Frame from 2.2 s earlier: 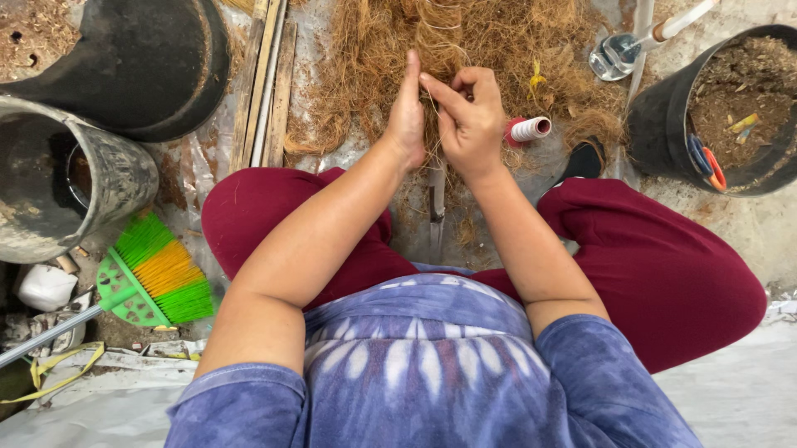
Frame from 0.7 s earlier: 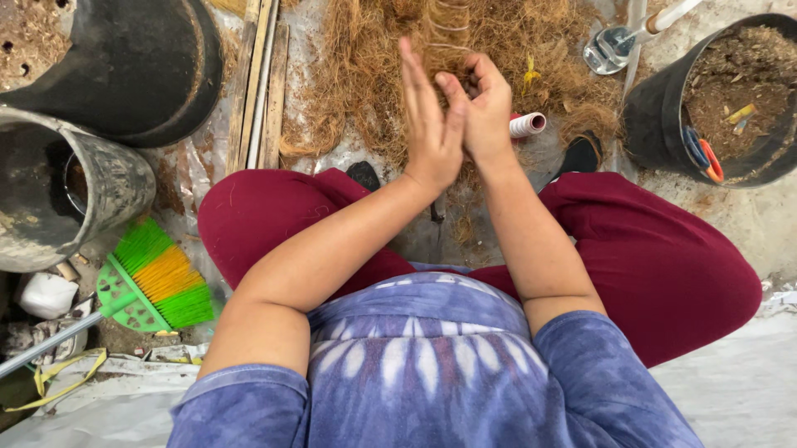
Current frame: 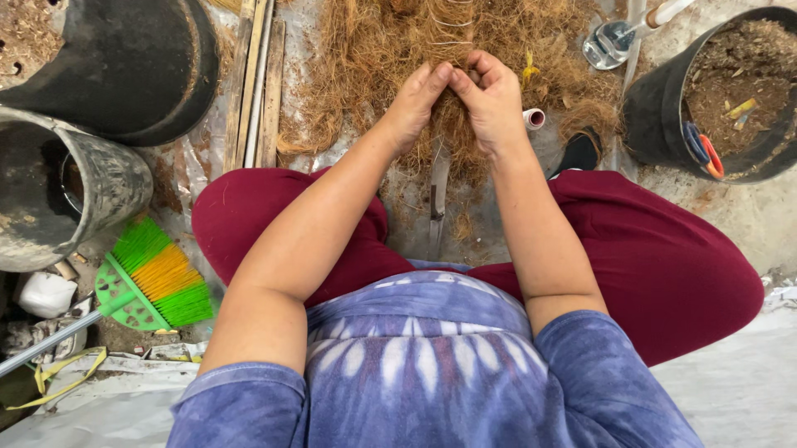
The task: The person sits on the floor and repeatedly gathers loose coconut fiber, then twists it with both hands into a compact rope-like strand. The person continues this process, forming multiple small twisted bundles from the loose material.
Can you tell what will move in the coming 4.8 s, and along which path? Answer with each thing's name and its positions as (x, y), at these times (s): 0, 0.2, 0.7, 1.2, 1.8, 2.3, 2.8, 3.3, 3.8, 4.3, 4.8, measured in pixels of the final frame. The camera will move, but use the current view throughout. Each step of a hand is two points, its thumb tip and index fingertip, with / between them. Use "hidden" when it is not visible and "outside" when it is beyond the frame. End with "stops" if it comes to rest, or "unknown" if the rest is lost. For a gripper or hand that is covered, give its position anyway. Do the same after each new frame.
wooden stake wrapped in coconut fiber: (448, 95) (446, 98) (444, 91) (451, 95) (438, 91) (450, 92) (461, 92) (446, 86) (456, 90) (464, 87) (460, 85)
white string: (452, 44) (450, 46) (475, 66) (461, 43) (447, 118) (442, 128) (456, 136) (438, 144) (470, 71) (486, 85) (540, 78)
left hand: (453, 52)/(472, 53) (457, 63)/(481, 47) (464, 59)/(481, 33) (475, 63)/(499, 61) (448, 39)/(459, 52) (458, 41)/(472, 61) (484, 40)/(487, 67) (477, 59)/(469, 71) (488, 109)/(478, 84) (479, 91)/(480, 97) (476, 77)/(490, 79)
right hand: (443, 61)/(447, 48) (443, 62)/(444, 44) (450, 86)/(442, 64) (446, 90)/(419, 88) (433, 116)/(463, 94) (442, 131)/(442, 115) (456, 143)/(471, 122) (450, 157)/(444, 136) (480, 89)/(491, 84) (520, 71)/(511, 83) (626, 109)/(609, 116)

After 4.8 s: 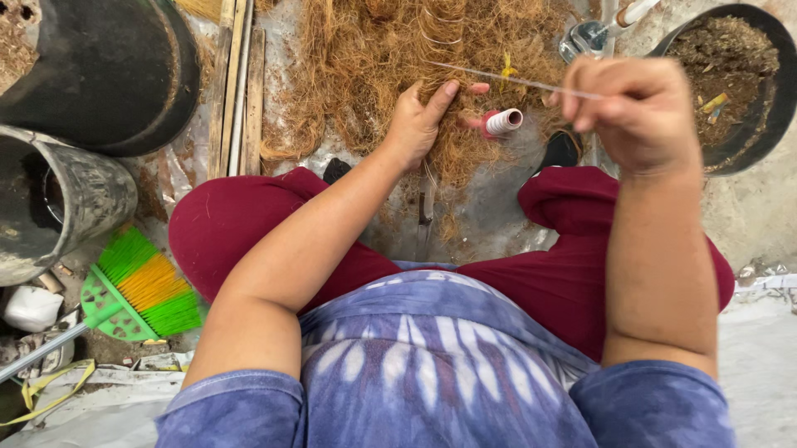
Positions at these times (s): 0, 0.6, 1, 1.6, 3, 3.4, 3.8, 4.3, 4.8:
wooden stake wrapped in coconut fiber: (438, 87) (444, 81) (440, 81) (472, 92) (459, 84) (450, 83) (446, 79) (450, 81) (469, 84)
white string: (511, 78) (473, 86) (460, 88) (486, 54) (478, 35) (478, 44) (475, 55) (475, 56) (483, 69)
left hand: (453, 80)/(468, 81) (463, 97)/(464, 104) (455, 101)/(457, 107) (460, 121)/(485, 139) (463, 87)/(459, 59) (472, 96)/(464, 72) (459, 82)/(459, 71) (464, 81)/(466, 75) (461, 110)/(479, 129)
right hand: (593, 107)/(579, 114) (499, 72)/(510, 72) (481, 103)/(494, 102) (482, 103)/(471, 92) (463, 61)/(454, 30) (461, 69)/(496, 68) (469, 78)/(469, 53) (478, 70)/(474, 45) (480, 106)/(464, 81)

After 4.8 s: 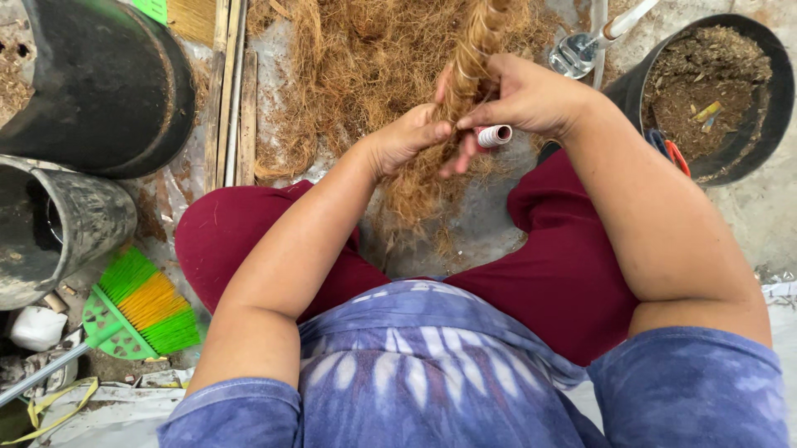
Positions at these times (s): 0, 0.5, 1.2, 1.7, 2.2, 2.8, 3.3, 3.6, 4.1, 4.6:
wooden stake wrapped in coconut fiber: (456, 102) (450, 96) (432, 90) (448, 92) (454, 94) (456, 91) (434, 89) (438, 93) (456, 98) (442, 87)
white string: (468, 87) (460, 78) (450, 74) (461, 76) (473, 73) (468, 68) (443, 74) (450, 69) (467, 73) (442, 72)
left hand: (446, 128)/(468, 144) (437, 100)/(458, 76) (442, 95)/(441, 78) (456, 98)/(452, 80) (451, 98)/(462, 103) (440, 81)/(461, 72) (434, 80)/(450, 75) (425, 77)/(455, 84) (438, 71)/(473, 116) (434, 89)/(451, 72)
right hand: (466, 123)/(451, 99) (459, 85)/(456, 40) (463, 89)/(472, 54) (473, 82)/(495, 66) (477, 89)/(463, 42) (461, 71)/(474, 43) (460, 87)/(466, 54) (463, 74)/(464, 39) (468, 93)/(451, 60) (451, 84)/(464, 39)

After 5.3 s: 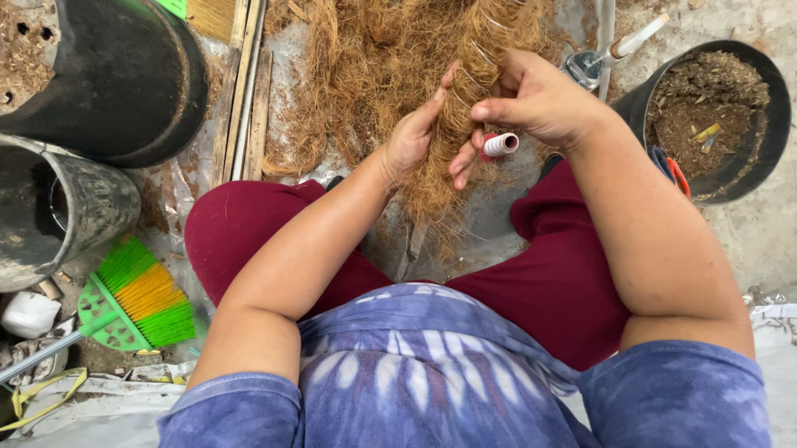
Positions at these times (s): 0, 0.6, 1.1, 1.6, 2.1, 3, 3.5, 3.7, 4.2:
white string: (468, 100) (465, 74) (461, 74) (469, 88) (460, 72) (465, 83) (454, 82) (461, 77) (464, 99)
left hand: (442, 83)/(490, 118) (467, 120)/(453, 82) (439, 89)/(463, 85) (444, 89)/(478, 133) (452, 114)/(465, 108) (434, 92)/(470, 118) (434, 99)/(458, 99) (430, 96)/(474, 119) (439, 93)/(471, 131)
right hand: (472, 110)/(467, 83) (456, 78)/(478, 45) (475, 79)/(475, 55) (465, 108)/(462, 62) (454, 86)/(476, 44) (456, 92)/(457, 42) (468, 91)/(474, 57) (476, 97)/(469, 66) (456, 109)/(457, 66)

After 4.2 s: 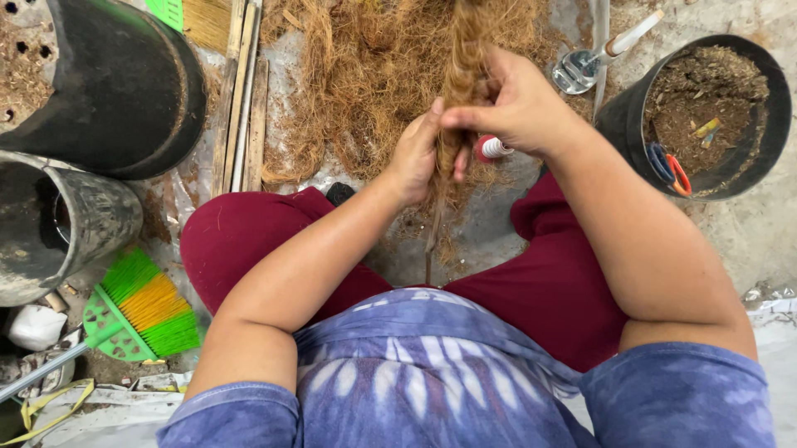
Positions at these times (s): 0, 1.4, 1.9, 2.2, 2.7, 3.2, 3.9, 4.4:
wooden stake wrapped in coconut fiber: (456, 105) (455, 78) (463, 67) (469, 59) (480, 45) (488, 50) (506, 56) (498, 61)
white string: (458, 102) hidden hidden hidden outside (530, 5) (526, 14) (521, 46)
left hand: (434, 96)/(467, 133) outside unknown
right hand: (450, 112)/(451, 69) outside/(513, 10) unknown

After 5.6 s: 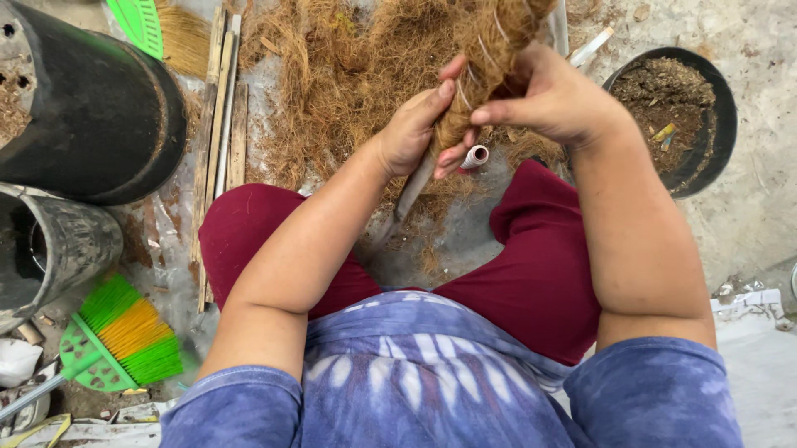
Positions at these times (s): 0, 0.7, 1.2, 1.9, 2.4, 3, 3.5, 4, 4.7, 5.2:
wooden stake wrapped in coconut fiber: (473, 87) (449, 70) (447, 79) (429, 69) (438, 79) (438, 64) (447, 80) (435, 70) (449, 84) (446, 70)
white string: (466, 97) (456, 74) (450, 97) (439, 69) (434, 93) (436, 67) (435, 101) (438, 74) (442, 105) (439, 80)
left hand: (448, 79)/(471, 132) (429, 61)/(454, 82) (409, 62)/(457, 135) (409, 55)/(439, 76) (387, 58)/(452, 106) (408, 65)/(444, 77) (396, 58)/(453, 71) (398, 67)/(441, 95) (399, 69)/(458, 96) (411, 70)/(449, 90)
right hand: (478, 113)/(462, 67) (468, 87)/(470, 54) (461, 109)/(441, 65) (448, 74)/(452, 42) (441, 105)/(428, 59) (439, 75)/(439, 41) (441, 121)/(432, 79) (442, 85)/(438, 45) (451, 122)/(438, 84) (441, 91)/(454, 37)

